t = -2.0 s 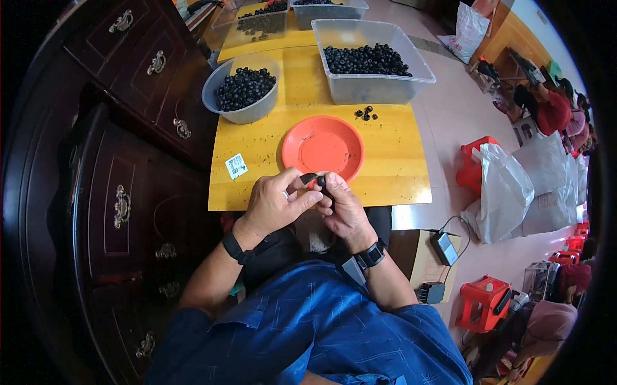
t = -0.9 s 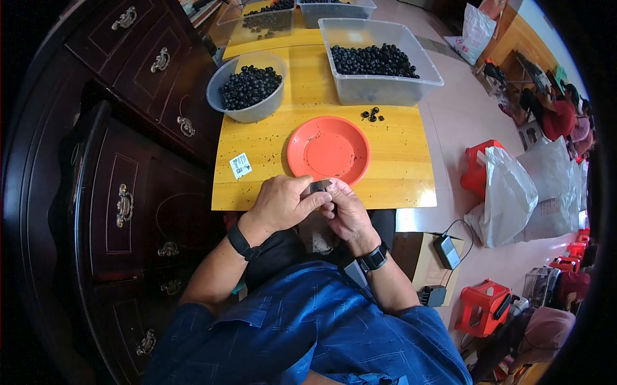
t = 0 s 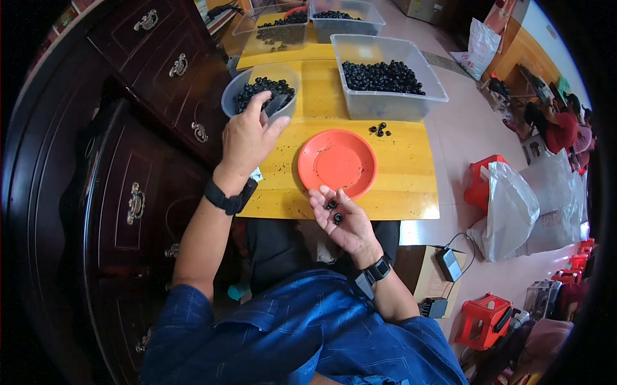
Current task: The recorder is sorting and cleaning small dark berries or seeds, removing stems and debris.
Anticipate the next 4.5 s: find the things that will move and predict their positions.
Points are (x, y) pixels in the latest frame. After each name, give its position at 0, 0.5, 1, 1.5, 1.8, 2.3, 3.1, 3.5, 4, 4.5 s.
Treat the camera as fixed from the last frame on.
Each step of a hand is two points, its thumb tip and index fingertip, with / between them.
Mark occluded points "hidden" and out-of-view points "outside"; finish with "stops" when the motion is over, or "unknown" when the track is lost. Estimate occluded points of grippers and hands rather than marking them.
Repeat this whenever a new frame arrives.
small knife with white handle: (270, 109) (325, 201) (323, 195) (321, 194) (314, 193) (321, 197) (322, 197) (323, 198) (319, 191) (322, 188)
left hand: (288, 125)/(277, 105) (330, 206)/(332, 191) (327, 200)/(327, 187) (330, 198)/(327, 193) (329, 197)/(319, 196) (338, 209)/(319, 203) (339, 207)/(323, 196) (337, 207)/(320, 202) (328, 197)/(323, 188) (328, 196)/(326, 178)

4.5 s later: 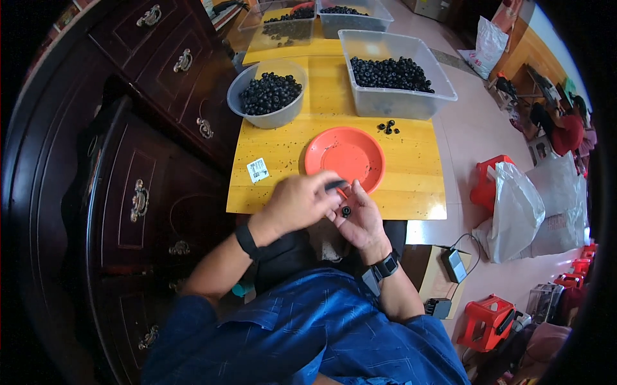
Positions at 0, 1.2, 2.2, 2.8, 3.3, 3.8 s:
small knife with white handle: (329, 187) (318, 192) (323, 195) (321, 188) (313, 188) (267, 102)
small black bead: (345, 211) (336, 194) hidden (338, 192) hidden hidden
left hand: (335, 195)/(333, 177) (335, 205)/(326, 188) (340, 203)/(325, 196) (339, 201)/(328, 191) (330, 195)/(330, 193) (284, 118)/(274, 113)
right hand: (358, 181)/(336, 181) (348, 187)/(337, 190) (340, 189)/(333, 194) (348, 185)/(337, 186) (341, 188)/(336, 194) (344, 185)/(337, 183)

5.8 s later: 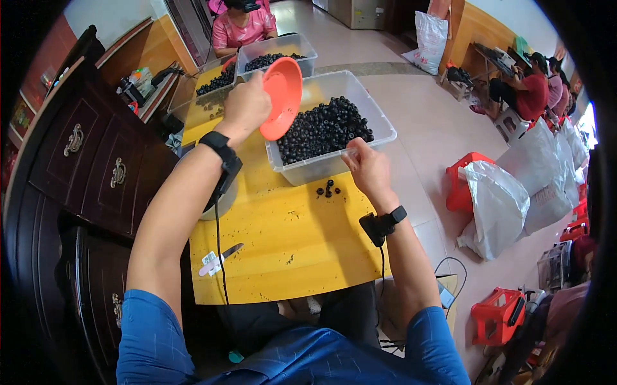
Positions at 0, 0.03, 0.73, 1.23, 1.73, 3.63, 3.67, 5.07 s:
red plastic plate: (281, 98) (283, 98) (297, 128) (312, 137) (311, 132) (291, 231) (288, 234) (291, 240)
plateful of black beads: hidden hidden hidden hidden (335, 134) (289, 234) (286, 237) (284, 241)
left hand: (260, 90)/(258, 80) (265, 91)/(262, 82) (277, 117)/(278, 112) (300, 136)/(302, 135) (295, 131)/(298, 132) (261, 231)/(268, 220) (260, 235)/(266, 224) (291, 256)/(290, 264)
right hand: (346, 154)/(352, 146) (345, 155)/(351, 148) (334, 160)/(340, 159) (333, 161)/(339, 161) (334, 161)/(339, 159) (347, 244)/(341, 238) (346, 242)/(341, 237) (299, 255)/(294, 238)

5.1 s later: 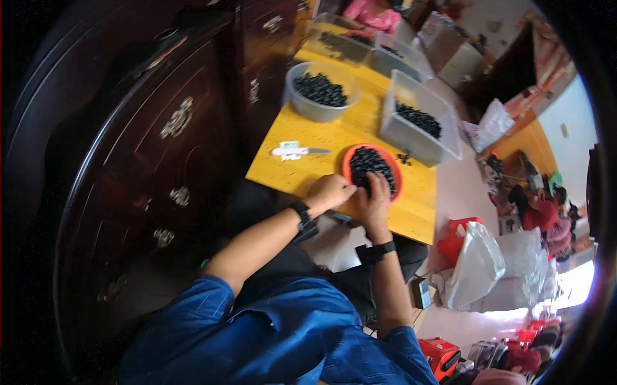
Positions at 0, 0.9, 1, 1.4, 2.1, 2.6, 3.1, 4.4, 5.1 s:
small knife with white handle: (302, 151) (302, 151) (302, 151) (302, 151) (301, 153) (306, 194) (317, 206) (338, 212) (348, 211)
small black bead: hidden hidden hidden hidden hidden hidden (396, 185) hidden (357, 223)
left hand: (354, 187)/(343, 195) (347, 202)/(341, 203) (347, 201)/(342, 201) (317, 166)/(315, 159) (298, 156)/(295, 149) (305, 199)/(306, 192) (320, 206)/(320, 205) (352, 221)/(361, 216) (352, 221)/(346, 220)
right hand: (362, 189)/(368, 174) (359, 191)/(361, 182) (358, 189)/(361, 181) (364, 174)/(369, 170) (366, 185)/(372, 173) (370, 188)/(373, 180) (404, 187)/(397, 181) (361, 218)/(348, 211) (367, 222)/(361, 220)

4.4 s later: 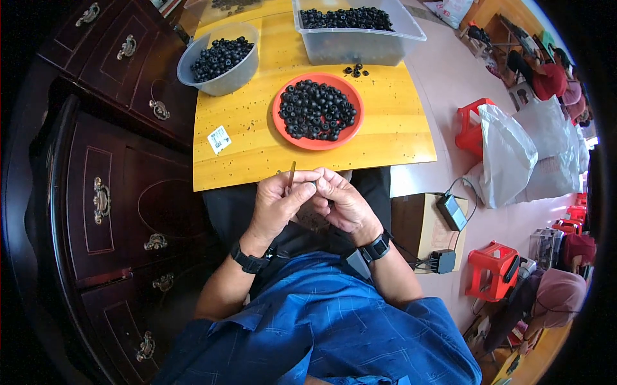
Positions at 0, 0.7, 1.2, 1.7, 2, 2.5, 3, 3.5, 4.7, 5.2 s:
small knife with white handle: (289, 186) (304, 177) (305, 178) (306, 177) (310, 174) (290, 134) (304, 168) (303, 173) stops
small black bead: hidden hidden hidden hidden hidden (328, 182) (318, 171) (318, 173) (314, 179) (317, 175)
left hand: (310, 188)/(319, 176) (311, 188)/(305, 188) (317, 190)/(309, 197) (316, 191)/(309, 186) (312, 189)/(311, 173) (293, 150)/(292, 132) (317, 180)/(322, 162) (317, 181)/(321, 165) (323, 188)/(300, 181) (322, 187)/(299, 184)
right hand: (321, 178)/(304, 175) (332, 179)/(325, 178) (330, 187)/(323, 187) (328, 181)/(321, 181) (323, 177)/(316, 178) (346, 145)/(313, 145) (335, 159)/(311, 157) (330, 168)/(312, 167) (326, 172)/(316, 171) (324, 175)/(319, 175)

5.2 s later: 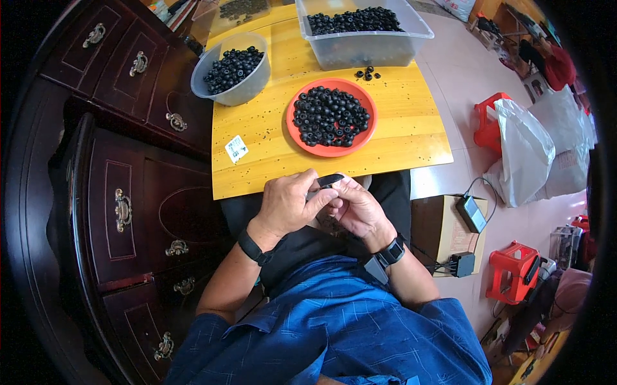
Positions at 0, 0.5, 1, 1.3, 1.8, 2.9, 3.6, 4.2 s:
small knife with white handle: (319, 183) (273, 157) (266, 144) stops
small black bead: (331, 181) (334, 176) (332, 180) (314, 179) hidden hidden hidden hidden
left hand: (336, 193)/(314, 190) (284, 161)/(276, 144) (288, 161)/(284, 136) (316, 187)/(314, 177) (201, 74)/(198, 60) (264, 206)/(264, 193) (249, 256)/(248, 253) (270, 242)/(269, 231)
right hand: (338, 180)/(333, 181) (345, 173)/(339, 174) (341, 173)/(334, 177) (325, 174)/(320, 176) (385, 330)/(340, 300) (396, 369)/(374, 349) (339, 197)/(334, 197) (313, 188)/(320, 192)

